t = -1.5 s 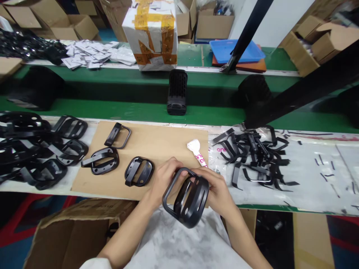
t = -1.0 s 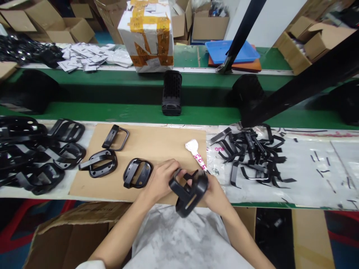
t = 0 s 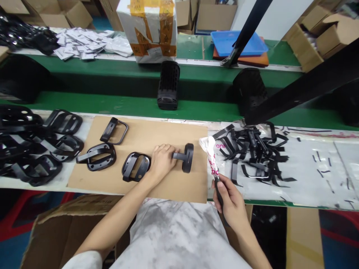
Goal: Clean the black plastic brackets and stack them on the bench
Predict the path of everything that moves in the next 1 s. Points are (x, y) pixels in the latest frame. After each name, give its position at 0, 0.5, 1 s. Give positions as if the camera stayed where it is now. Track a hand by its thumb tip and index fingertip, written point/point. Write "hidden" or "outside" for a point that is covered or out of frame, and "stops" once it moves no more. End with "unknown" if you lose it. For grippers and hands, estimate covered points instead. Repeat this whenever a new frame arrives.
black plastic bracket with handle: (185, 158) (188, 147) (189, 145)
small hammer wrapped in white and pink tape: (212, 159) (201, 165) (200, 165)
left hand: (176, 151)/(175, 154) (178, 148)/(175, 151) (178, 145)/(176, 145)
right hand: (218, 182)/(212, 177) (209, 184)/(202, 174) (208, 184)/(204, 173)

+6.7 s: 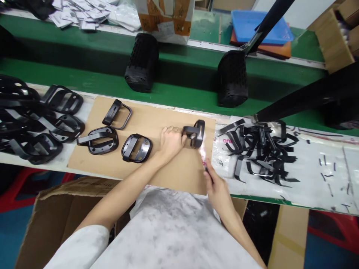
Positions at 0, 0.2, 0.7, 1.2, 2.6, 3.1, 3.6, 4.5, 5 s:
black plastic bracket with handle: (196, 134) (194, 134) (178, 139) (189, 169) (103, 144) (29, 120) (71, 110) (89, 110) (89, 110)
black plastic bracket with handle: (117, 114) (117, 114) (117, 114) (117, 114) (117, 114) (117, 114) (117, 114) (167, 136) (180, 146)
small hammer wrapped in white and pink tape: (203, 155) (215, 152) (203, 155) (199, 142) (197, 148) (197, 147) (197, 146) (200, 148) (202, 150)
left hand: (182, 134)/(180, 134) (182, 133)/(180, 136) (185, 139)/(183, 139) (192, 146)/(190, 154) (98, 159)/(95, 156) (33, 123)/(31, 127) (73, 114)/(70, 112) (164, 132)/(175, 121) (180, 142)/(184, 137)
right hand: (210, 173)/(214, 157) (217, 170)/(220, 155) (209, 172)/(207, 159) (207, 176)/(204, 162) (202, 164)/(200, 161) unknown

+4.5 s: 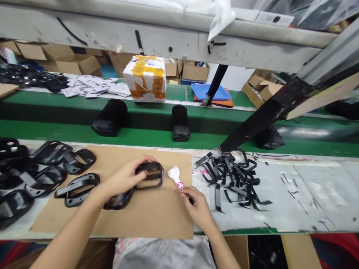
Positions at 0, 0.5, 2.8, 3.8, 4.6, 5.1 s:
black plastic bracket with handle: (149, 175) (162, 183) (150, 188) (161, 192) (164, 193) (165, 194)
black U-shaped plastic strip: (218, 198) (218, 198) hidden (193, 187) (169, 194) (164, 193)
left hand: (145, 172)/(155, 161) (160, 180)/(164, 174) (144, 183)/(145, 185) (157, 181)/(165, 183) unknown
right hand: (184, 194)/(178, 194) (221, 209)/(220, 207) unknown

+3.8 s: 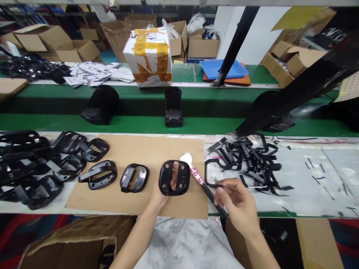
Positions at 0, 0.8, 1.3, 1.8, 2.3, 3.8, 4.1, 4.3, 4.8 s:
black plastic bracket with handle: (174, 178) (177, 179) (178, 179) (176, 178) (178, 180) (178, 182) (180, 182) (181, 186) (186, 187)
black U-shaped plastic strip: (206, 173) (182, 180) (177, 179) (176, 178) (179, 179) (179, 182) (180, 183) hidden hidden
right hand: (217, 187)/(219, 187) (186, 198)/(181, 200) (183, 197)/(176, 195) (183, 196)/(175, 195) (182, 198)/(175, 196) (183, 199)/(175, 199) (185, 199)/(177, 201) (191, 190)/(186, 189) (183, 199)/(192, 167)

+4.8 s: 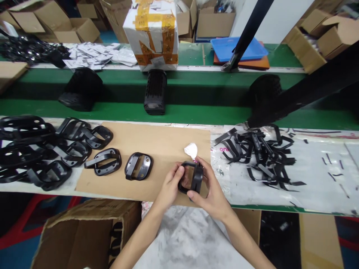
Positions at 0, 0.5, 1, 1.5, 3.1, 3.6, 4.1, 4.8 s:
black plastic bracket with handle: (191, 178) (192, 178) (192, 178) (191, 181) (189, 180) (201, 172) (189, 179) (169, 160)
left hand: (184, 166)/(188, 171) (186, 167)/(189, 167) (189, 167)/(190, 168) (180, 160)/(187, 173) (186, 185)/(183, 191) (190, 189)/(181, 187) (184, 181)/(180, 187) (169, 160)/(168, 167)
right hand: (188, 190)/(198, 158) (190, 189)/(198, 159) (188, 189)/(196, 158) (189, 192)/(195, 159) (185, 195)/(185, 163) (206, 180)/(207, 151) (182, 197)/(187, 162) (204, 178)/(204, 167)

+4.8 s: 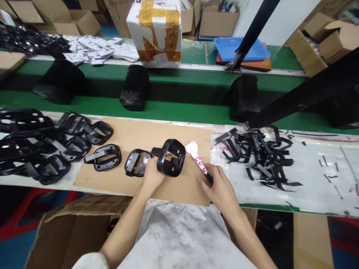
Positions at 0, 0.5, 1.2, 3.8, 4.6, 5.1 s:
black plastic bracket with handle: (169, 158) (188, 144) (189, 145) (197, 156) (198, 157) (191, 160)
small hammer wrapped in white and pink tape: (198, 160) (214, 159) (200, 164) (193, 151) stops
left hand: (169, 157)/(168, 165) (178, 142)/(176, 144) (178, 145)/(177, 146) (193, 178)/(182, 178) (188, 174)/(184, 173) (185, 168)/(182, 179)
right hand: (204, 176)/(204, 165) (218, 179)/(215, 179) (206, 180)/(203, 167) (202, 173)/(198, 171) (200, 173)/(197, 173) (199, 178)/(191, 176)

